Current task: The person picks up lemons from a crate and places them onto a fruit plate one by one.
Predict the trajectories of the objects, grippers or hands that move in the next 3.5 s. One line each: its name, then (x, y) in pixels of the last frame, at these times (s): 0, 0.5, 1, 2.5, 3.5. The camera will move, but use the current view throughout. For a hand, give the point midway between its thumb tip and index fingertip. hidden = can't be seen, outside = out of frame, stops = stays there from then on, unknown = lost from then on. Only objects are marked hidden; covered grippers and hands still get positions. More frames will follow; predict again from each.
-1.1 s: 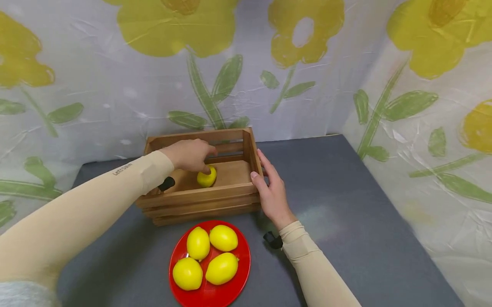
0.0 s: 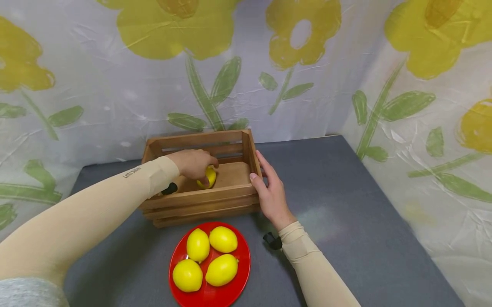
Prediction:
yellow lemon: (207, 177) (208, 178) (209, 174) (204, 245) (203, 296)
left hand: (210, 176) (209, 180) (209, 177) (209, 250) (204, 306)

